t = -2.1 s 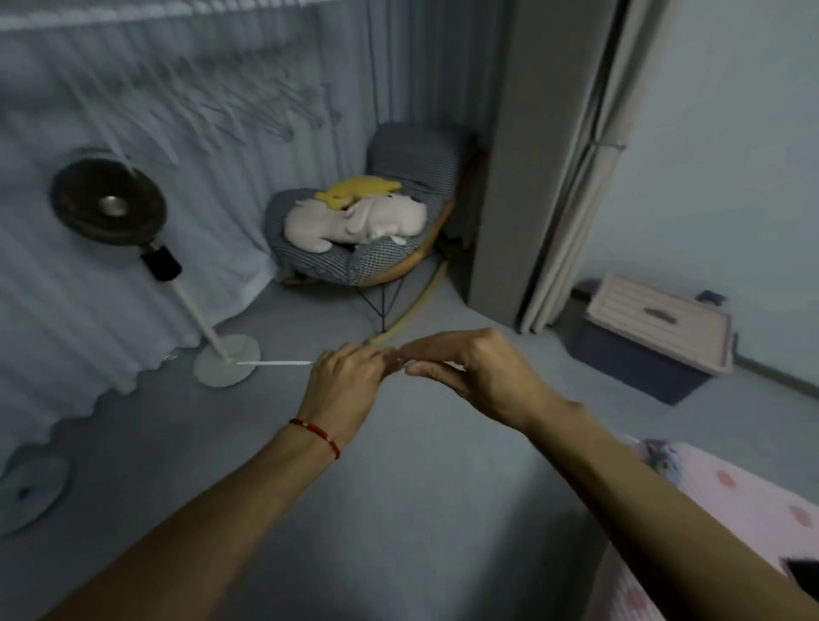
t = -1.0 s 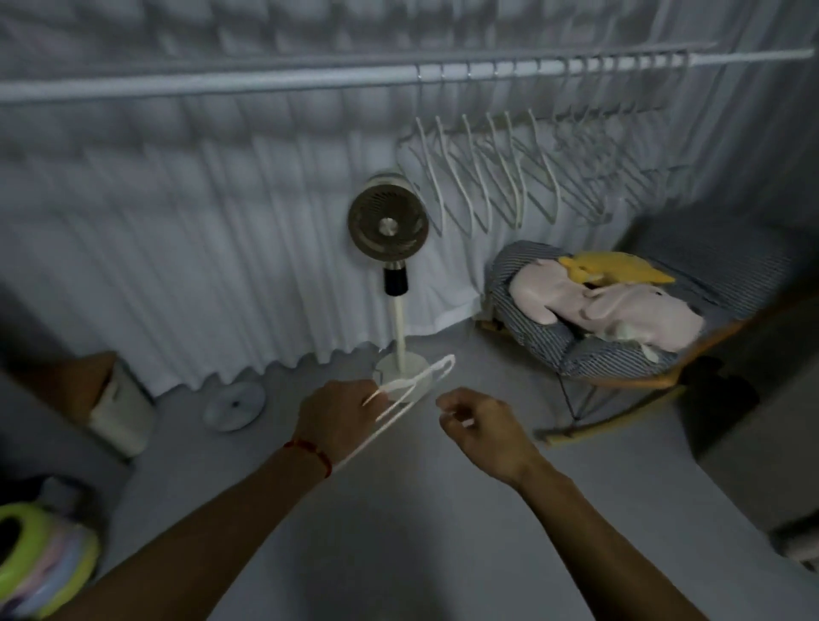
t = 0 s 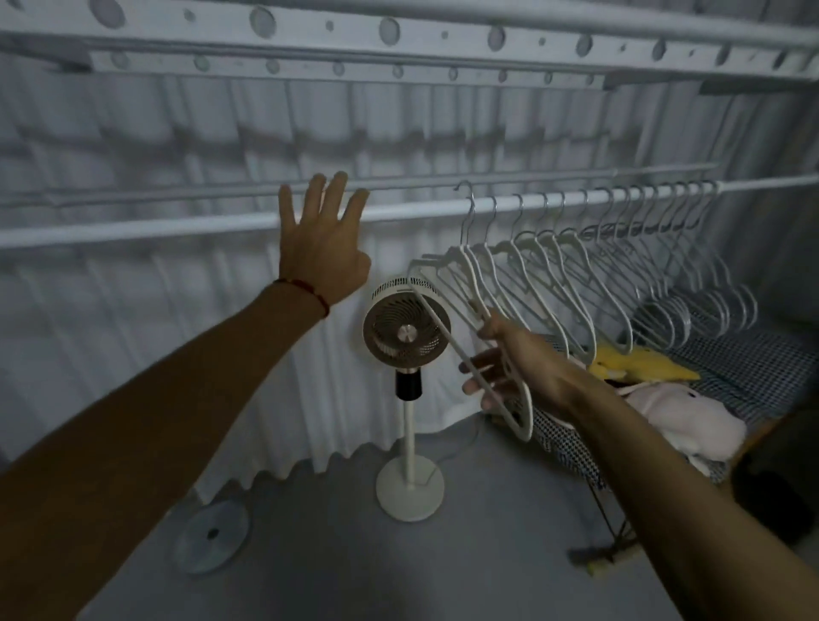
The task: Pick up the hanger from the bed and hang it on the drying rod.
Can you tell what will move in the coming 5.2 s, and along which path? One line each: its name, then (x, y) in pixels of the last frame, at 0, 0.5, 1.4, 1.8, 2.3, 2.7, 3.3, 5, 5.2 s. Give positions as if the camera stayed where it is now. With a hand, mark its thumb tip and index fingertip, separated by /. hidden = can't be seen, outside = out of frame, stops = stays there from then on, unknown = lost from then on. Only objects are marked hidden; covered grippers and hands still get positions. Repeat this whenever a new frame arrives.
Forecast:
white plastic hanger: (473, 335) (454, 306) stops
left hand: (349, 256)/(355, 198) (347, 260)/(351, 206) (388, 282)/(391, 237) (656, 595)/(676, 536) unknown
right hand: (482, 329)/(465, 323) (460, 295)/(456, 310) (477, 395)/(486, 402) outside unknown

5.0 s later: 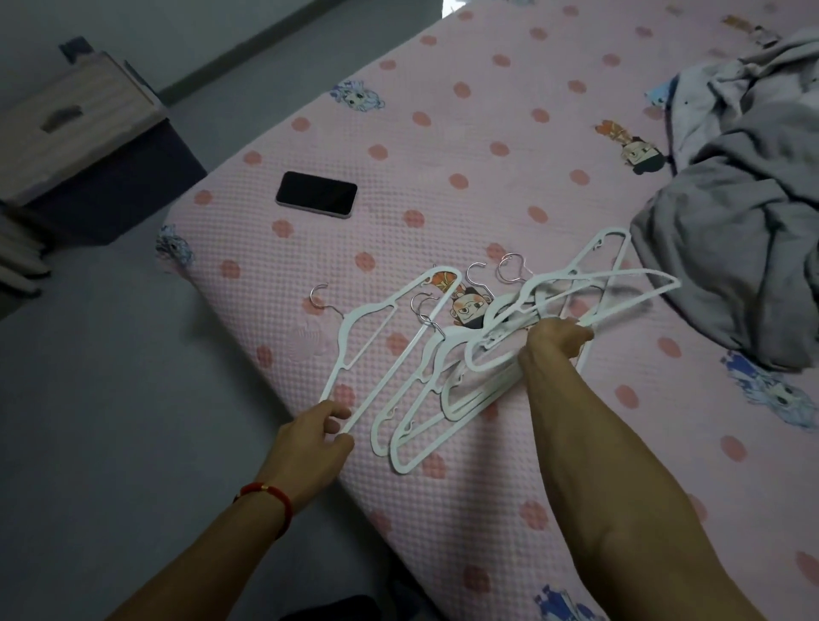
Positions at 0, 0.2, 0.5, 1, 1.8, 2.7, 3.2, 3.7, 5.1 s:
white plastic hanger: hidden (574, 295) (490, 276) outside hidden hidden hidden hidden hidden
left hand: (344, 435)/(352, 416) (351, 420)/(360, 403) (341, 361)/(349, 349) outside unknown

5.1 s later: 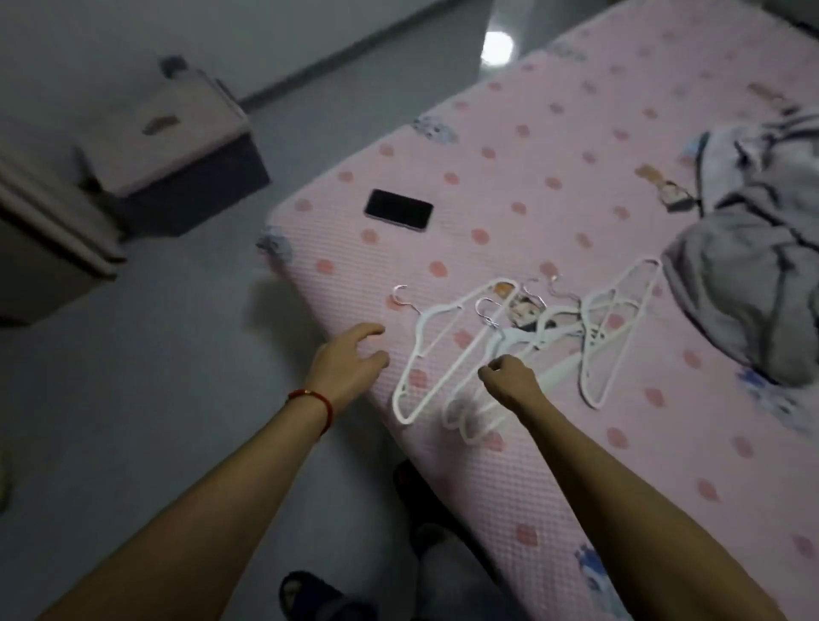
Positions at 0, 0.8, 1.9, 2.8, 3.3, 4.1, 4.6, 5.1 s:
white plastic hanger: (614, 327) (631, 310) outside hidden hidden hidden hidden hidden
left hand: (391, 356)/(388, 330) (479, 360)/(485, 344) outside unknown
right hand: (483, 374)/(491, 388) (581, 370)/(616, 382) outside unknown

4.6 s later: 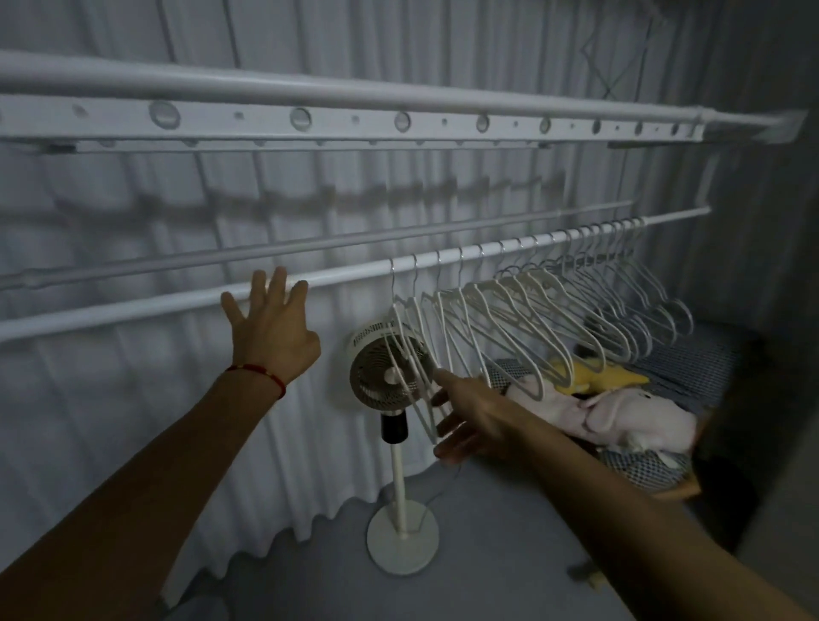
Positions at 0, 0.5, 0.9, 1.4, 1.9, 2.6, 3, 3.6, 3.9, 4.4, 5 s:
white plastic hanger: hidden hidden hidden hidden hidden hidden hidden outside outside (421, 496) (365, 365)
left hand: (302, 337)/(299, 282) (609, 561)/(623, 528) unknown
right hand: (433, 371)/(429, 408) (724, 588)/(705, 584) unknown

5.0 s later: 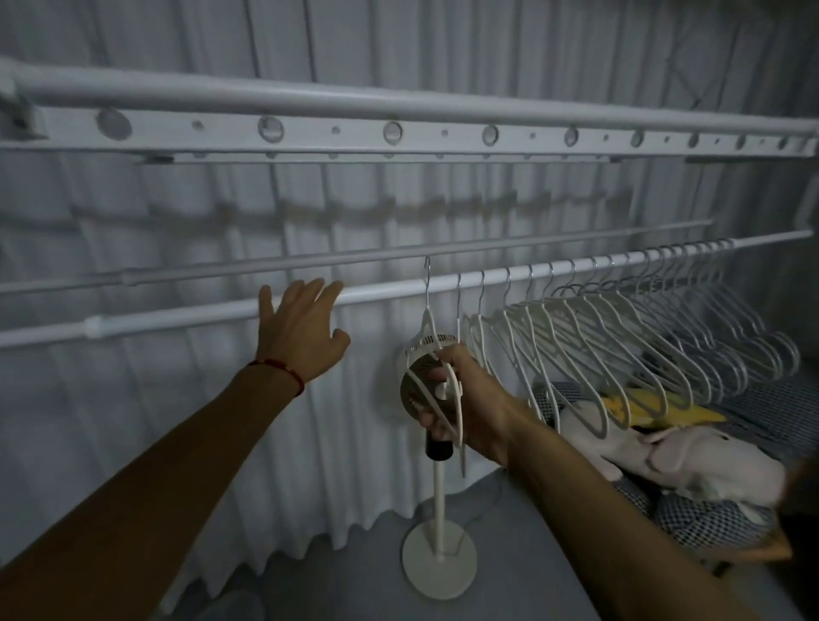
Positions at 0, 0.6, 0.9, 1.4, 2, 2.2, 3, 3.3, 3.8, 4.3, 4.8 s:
left hand: (338, 332)/(335, 284) (335, 335)/(335, 287) (356, 344)/(349, 298) outside unknown
right hand: (434, 349)/(420, 381) (439, 374)/(428, 395) (459, 424)/(448, 450) outside unknown

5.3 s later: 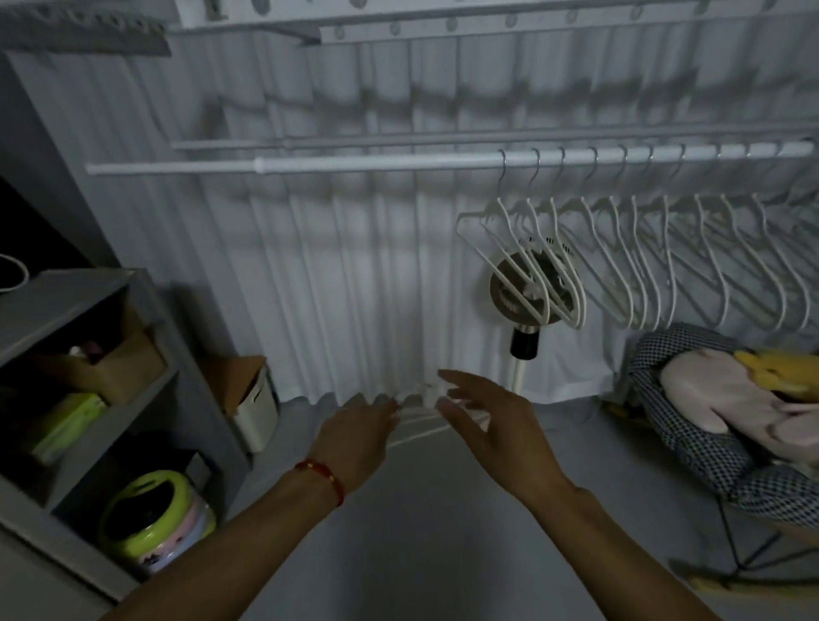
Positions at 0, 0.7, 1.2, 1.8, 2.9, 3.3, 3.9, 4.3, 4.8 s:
white plastic hanger: (416, 423) (430, 272) (449, 239) (455, 250) hidden hidden hidden hidden hidden
left hand: (386, 426)/(389, 408) (404, 196)/(395, 208) (374, 195)/(383, 158) (416, 264)/(431, 235) unknown
right hand: (446, 404)/(443, 373) (433, 296)/(430, 283) (459, 251)/(455, 243) (473, 305)/(470, 316) unknown

